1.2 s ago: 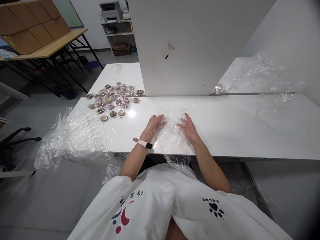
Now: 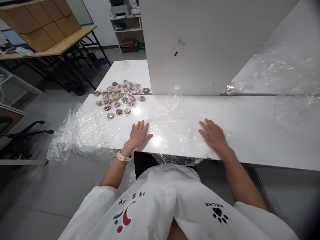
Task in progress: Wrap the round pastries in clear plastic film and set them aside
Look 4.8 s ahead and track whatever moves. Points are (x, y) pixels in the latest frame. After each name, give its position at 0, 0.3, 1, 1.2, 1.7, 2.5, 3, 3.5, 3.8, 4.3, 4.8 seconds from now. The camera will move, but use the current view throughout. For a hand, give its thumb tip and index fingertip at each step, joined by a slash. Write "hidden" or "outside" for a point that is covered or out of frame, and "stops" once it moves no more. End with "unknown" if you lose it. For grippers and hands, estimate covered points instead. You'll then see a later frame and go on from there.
clear plastic film sheet: (178, 130) (186, 130) (184, 126) (184, 127) (190, 125) (190, 121) (190, 119) (190, 120) (189, 122) stops
round tan pastry: (127, 111) hidden hidden hidden hidden hidden (180, 134) (178, 133) (178, 129) (179, 128) (177, 125)
round purple pastry: hidden hidden hidden hidden (195, 137) (194, 134) (192, 133) (189, 132) (190, 130) (187, 129) (187, 126)
left hand: (151, 129)/(148, 123) (138, 105)/(129, 98) (142, 110)/(142, 109) (142, 107)/(143, 105) (196, 146)/(199, 131) (187, 145)/(191, 134) (172, 137)/(177, 132) (171, 137)/(171, 129) (165, 126)/(165, 129) (165, 131)/(173, 125) (164, 121)/(169, 117)
right hand: (200, 130)/(199, 123) (215, 122)/(214, 117) (207, 108)/(206, 104) (201, 110)/(200, 103) (209, 153)/(210, 138) (187, 123)/(188, 120) (201, 134)/(196, 133) (196, 137)/(193, 130) (202, 129)/(200, 133) (190, 134)/(188, 127) (192, 121)/(191, 121)

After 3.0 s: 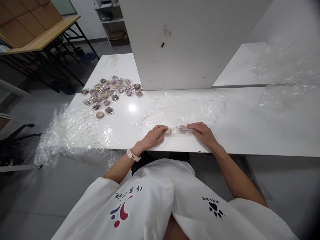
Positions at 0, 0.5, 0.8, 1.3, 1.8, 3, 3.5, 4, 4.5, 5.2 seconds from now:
clear plastic film sheet: (181, 115) (182, 116) (181, 117) (183, 119) (182, 119) (186, 122) (188, 142) (173, 145) (228, 101) (221, 81)
round tan pastry: (168, 131) (166, 130) (167, 126) (168, 125) (166, 122) (173, 111) hidden hidden hidden hidden
round purple pastry: (183, 129) (180, 127) (181, 126) (179, 125) (178, 122) (178, 119) hidden hidden hidden hidden
left hand: (163, 134)/(168, 129) (163, 134)/(163, 125) (157, 123)/(157, 126) (157, 128)/(164, 122) (155, 118)/(160, 114) (179, 116)/(172, 117) (185, 140)/(180, 143) (175, 130)/(172, 132) (160, 136)/(162, 130) (161, 138)/(163, 131)
right hand: (192, 129)/(187, 128) (187, 133)/(184, 125) (193, 125)/(191, 128) (181, 130)/(179, 123) (183, 117)/(183, 117) (179, 126)/(179, 124) (187, 116)/(182, 120) (175, 151)/(170, 133) (236, 97)/(236, 97) (244, 93)/(256, 83)

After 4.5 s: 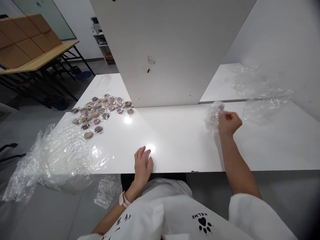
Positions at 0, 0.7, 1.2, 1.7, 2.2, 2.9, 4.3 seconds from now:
clear plastic film sheet: (214, 117) (206, 98) stops
clear plastic film sheet: (261, 110) (261, 110) (218, 131) (175, 151) (173, 150) (159, 145) (159, 141)
left hand: (151, 156)/(153, 149) (153, 158)/(154, 150) (151, 148)/(151, 142) (147, 169)/(148, 171) unknown
right hand: (221, 114)/(221, 113) (228, 108)/(237, 100) (172, 152)/(168, 151) (200, 151)/(191, 151) (168, 129)/(170, 127) (169, 127)/(171, 127) (172, 147)/(169, 138)

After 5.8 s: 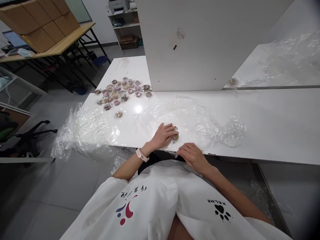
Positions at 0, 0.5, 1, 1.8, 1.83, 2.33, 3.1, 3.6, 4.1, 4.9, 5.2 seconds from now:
clear plastic film sheet: (190, 124) (188, 125) (186, 123) (187, 129) (187, 129) (190, 131) (192, 132) (192, 139) (168, 134) (226, 115) (246, 79)
round tan pastry: (175, 137) (171, 126) (170, 128) (171, 129) (172, 130) (175, 128) (172, 126) (170, 127) (166, 128) hidden hidden
left hand: (172, 135)/(179, 131) (170, 126)/(169, 119) (170, 133)/(172, 124) (169, 132)/(170, 127) (170, 132)/(170, 128) (169, 133)/(173, 127) (175, 126)/(172, 123) (187, 148)/(185, 139) unknown
right hand: (181, 152)/(177, 153) (170, 121)/(171, 122) (173, 131)/(170, 123) (174, 133)/(174, 126) (175, 134)/(174, 127) (176, 125)/(185, 133) (178, 128)/(182, 134) (189, 120)/(181, 122) (174, 151)/(172, 152) (227, 116)/(230, 115) (248, 83)/(245, 85)

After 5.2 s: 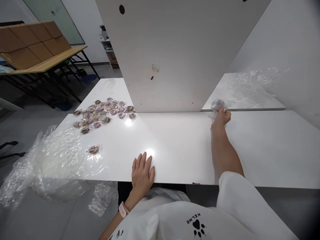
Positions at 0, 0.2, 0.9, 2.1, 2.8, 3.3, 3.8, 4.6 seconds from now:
clear plastic film sheet: (218, 106) (208, 107) (207, 106) hidden hidden hidden hidden hidden
clear plastic film sheet: (247, 90) (247, 90) (243, 108) (189, 156) (163, 163) (153, 161) stops
left hand: (152, 167)/(152, 157) (151, 167)/(152, 156) (152, 167)/(153, 155) (147, 158)/(148, 156) (116, 154)/(115, 150) (111, 144)/(109, 137) (113, 130)/(118, 121) (141, 146)/(150, 140)
right hand: (221, 108)/(219, 109) (211, 105)/(212, 106) (217, 130)/(216, 135) (208, 163)/(207, 160) (204, 167)/(202, 160) (176, 147)/(175, 139) (176, 146)/(175, 139) (176, 144)/(176, 136)

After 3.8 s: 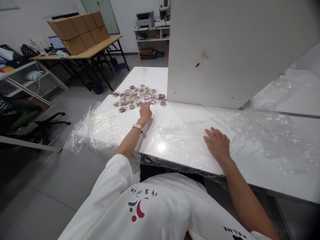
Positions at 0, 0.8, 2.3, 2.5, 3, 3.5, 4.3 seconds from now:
clear plastic film sheet: (185, 140) (185, 140) (192, 136) (194, 135) (192, 139) (196, 140) (194, 138)
left hand: (146, 111)/(151, 104) (174, 128)/(183, 125) (153, 128)/(158, 126) (167, 144)/(174, 140) (173, 138)/(173, 140) (171, 147)/(176, 142) (171, 138)/(173, 130)
right hand: (206, 137)/(206, 130) (206, 135)/(207, 128) (215, 138)/(215, 135) (201, 148)/(198, 140) (199, 143)/(197, 146) (197, 153)/(193, 150) (195, 148)/(192, 144)

